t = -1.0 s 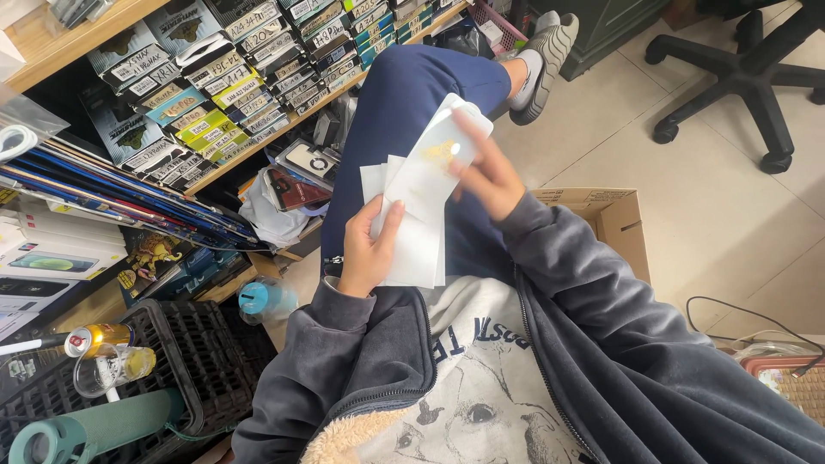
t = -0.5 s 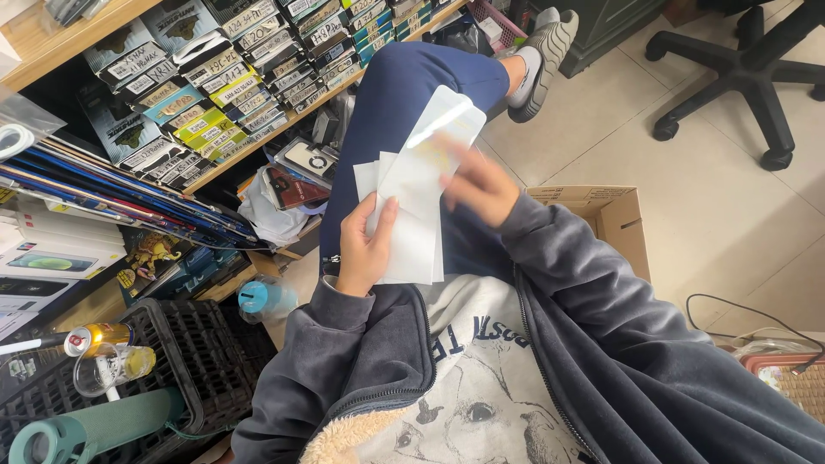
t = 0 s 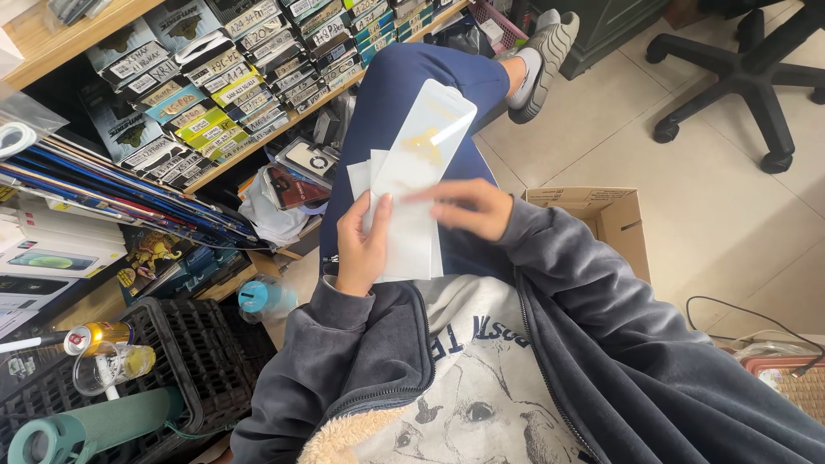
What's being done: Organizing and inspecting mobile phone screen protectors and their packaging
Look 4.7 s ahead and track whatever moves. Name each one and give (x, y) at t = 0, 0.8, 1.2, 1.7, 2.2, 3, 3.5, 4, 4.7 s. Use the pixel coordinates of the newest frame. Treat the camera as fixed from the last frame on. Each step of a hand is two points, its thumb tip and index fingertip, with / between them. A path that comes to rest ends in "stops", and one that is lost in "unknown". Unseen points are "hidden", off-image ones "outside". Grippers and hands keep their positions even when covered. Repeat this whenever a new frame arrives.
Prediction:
screen protector with yellow logo: (429, 133) (430, 134) (443, 149) (446, 151) (444, 148) (441, 141) (434, 135) (424, 130) (447, 142)
left hand: (387, 198)/(397, 200) (387, 199)/(394, 201) (399, 203)/(403, 213) (404, 207)/(409, 213) (395, 207)/(401, 214) (395, 198)/(400, 209) (388, 197)/(398, 205) (383, 196)/(392, 198) (399, 201)/(407, 207)
right hand: (429, 205)/(404, 195) (451, 172)/(437, 139) (429, 228)/(407, 193) (429, 209)/(412, 162) (447, 162)/(462, 100) (434, 218)/(410, 193) (426, 227)/(401, 205) (435, 199)/(419, 169) (431, 210)/(416, 162)

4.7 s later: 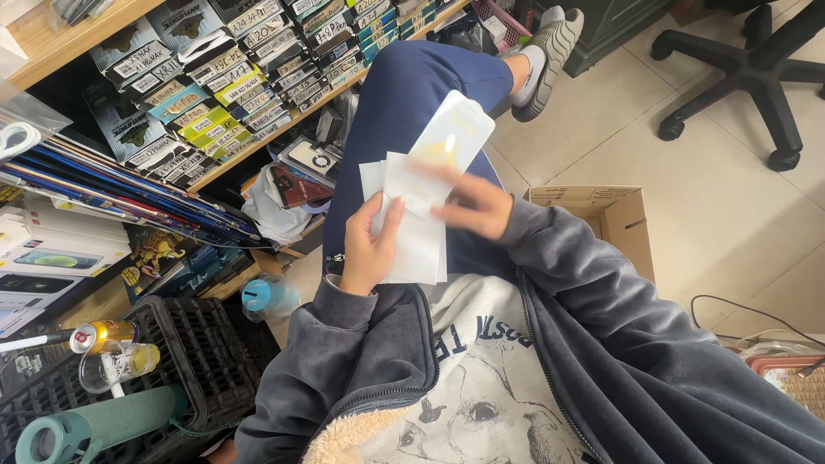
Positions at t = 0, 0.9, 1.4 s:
screen protector with yellow logo: (449, 140) (454, 149) (495, 113)
right hand: (432, 209)/(417, 160) (462, 157)/(454, 159) (513, 114)/(505, 115)

